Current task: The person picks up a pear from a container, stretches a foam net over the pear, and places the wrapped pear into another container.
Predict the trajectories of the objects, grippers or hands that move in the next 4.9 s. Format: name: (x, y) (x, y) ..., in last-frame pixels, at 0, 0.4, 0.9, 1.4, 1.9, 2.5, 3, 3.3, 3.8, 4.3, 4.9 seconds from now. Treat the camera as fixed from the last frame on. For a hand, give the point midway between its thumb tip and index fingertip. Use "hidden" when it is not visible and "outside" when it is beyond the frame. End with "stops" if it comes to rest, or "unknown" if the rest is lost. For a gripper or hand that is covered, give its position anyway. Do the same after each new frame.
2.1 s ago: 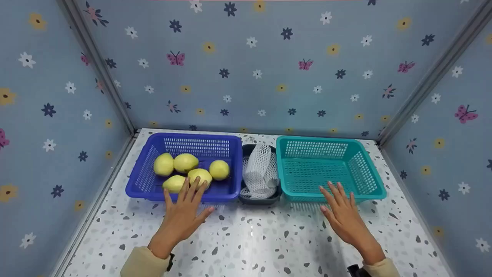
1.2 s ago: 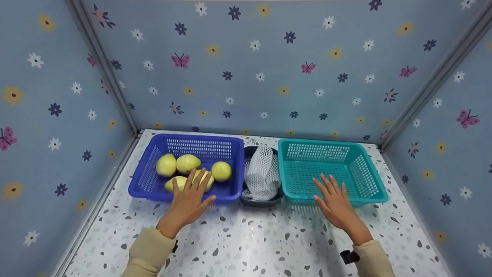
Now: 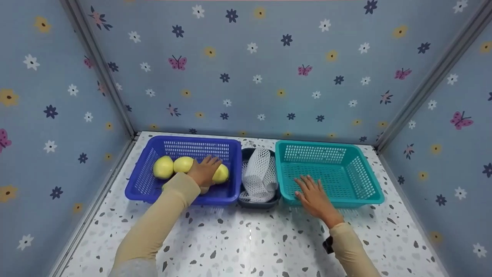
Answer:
yellow pear: (221, 174) (221, 174) (221, 174) (224, 172) (225, 171) (227, 176) (237, 181) (247, 187) (258, 195) (259, 206) (258, 218)
left hand: (213, 168) (214, 167) (218, 168) (219, 167) (217, 172) (223, 173) (235, 179) (246, 185) (260, 194) (258, 203) (253, 215)
right hand: (290, 182) (288, 184) (286, 193) (285, 195) (285, 195) (286, 195) (284, 193) (273, 187) (253, 193) (253, 204) (251, 215)

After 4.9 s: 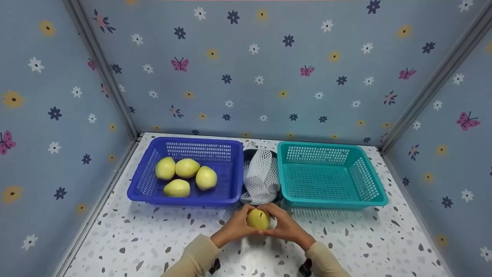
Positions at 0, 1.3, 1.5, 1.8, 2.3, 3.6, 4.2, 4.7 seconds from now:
white foam net sleeve: (258, 171) (258, 171) (258, 171) (258, 171) (258, 169) (261, 174) (268, 180) (274, 198)
right hand: (252, 216) (259, 215) (262, 207) (260, 190) (254, 173) (265, 154) (272, 165) (279, 182)

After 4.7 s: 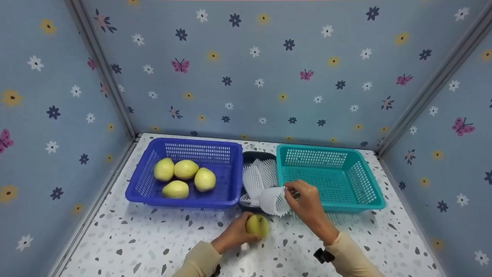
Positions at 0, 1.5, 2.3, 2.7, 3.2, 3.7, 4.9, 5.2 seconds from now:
white foam net sleeve: (274, 201) (262, 211) (262, 216) (258, 219) (259, 221) (259, 223) (259, 227) (258, 228)
left hand: (252, 224) (249, 192) (251, 197) (248, 201) (245, 204) (243, 207) (242, 212) (240, 212)
right hand: (279, 184) (268, 198) unknown

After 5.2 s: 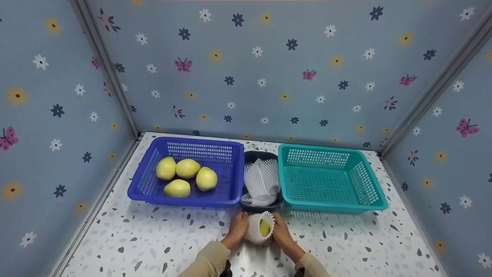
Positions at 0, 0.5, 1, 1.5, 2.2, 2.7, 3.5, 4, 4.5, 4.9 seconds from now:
yellow pear: (261, 229) (260, 225) (261, 222) (264, 220) (264, 221) (268, 217) (298, 187) (311, 166) (311, 158) (306, 163)
white foam net sleeve: (259, 228) (259, 225) (260, 225) (264, 224) (264, 223) (267, 219) (298, 189) (310, 166) (307, 157) (303, 161)
left hand: (242, 211) (240, 204) (240, 206) (246, 206) (249, 205) (252, 206) (242, 194) (223, 190) stops
right hand: (262, 213) (265, 211) (265, 209) (266, 209) (266, 214) (262, 214) (292, 186) (306, 166) (308, 156) (303, 160)

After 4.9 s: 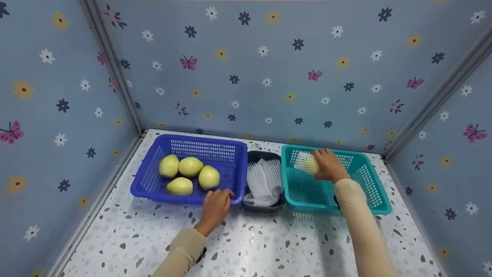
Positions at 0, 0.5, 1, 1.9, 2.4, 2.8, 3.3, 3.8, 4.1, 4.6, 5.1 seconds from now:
yellow pear: (310, 164) (305, 169) (302, 173) (306, 171) (311, 169) stops
white foam net sleeve: (306, 162) (301, 169) (298, 173) (303, 170) (308, 168) stops
left hand: (226, 192) (226, 192) (225, 192) (226, 191) (225, 191) (226, 192) (226, 191) (221, 180) (214, 163) (208, 163) (212, 170)
right hand: (307, 162) (303, 166) (300, 171) (302, 163) (295, 179) (287, 195) stops

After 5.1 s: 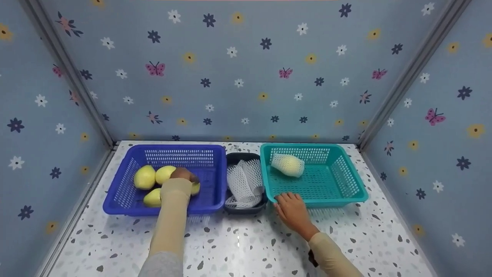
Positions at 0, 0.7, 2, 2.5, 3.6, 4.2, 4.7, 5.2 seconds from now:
yellow pear: (192, 186) (195, 183) (213, 168) (226, 185) (243, 202) (243, 215) (242, 225) (243, 227)
left hand: (191, 178) (190, 182) (209, 164) (222, 179) (239, 197) (241, 210) (239, 222) (240, 225)
right hand: (269, 197) (269, 198) (269, 198) (269, 198) (240, 196) (240, 210) (239, 221) (240, 224)

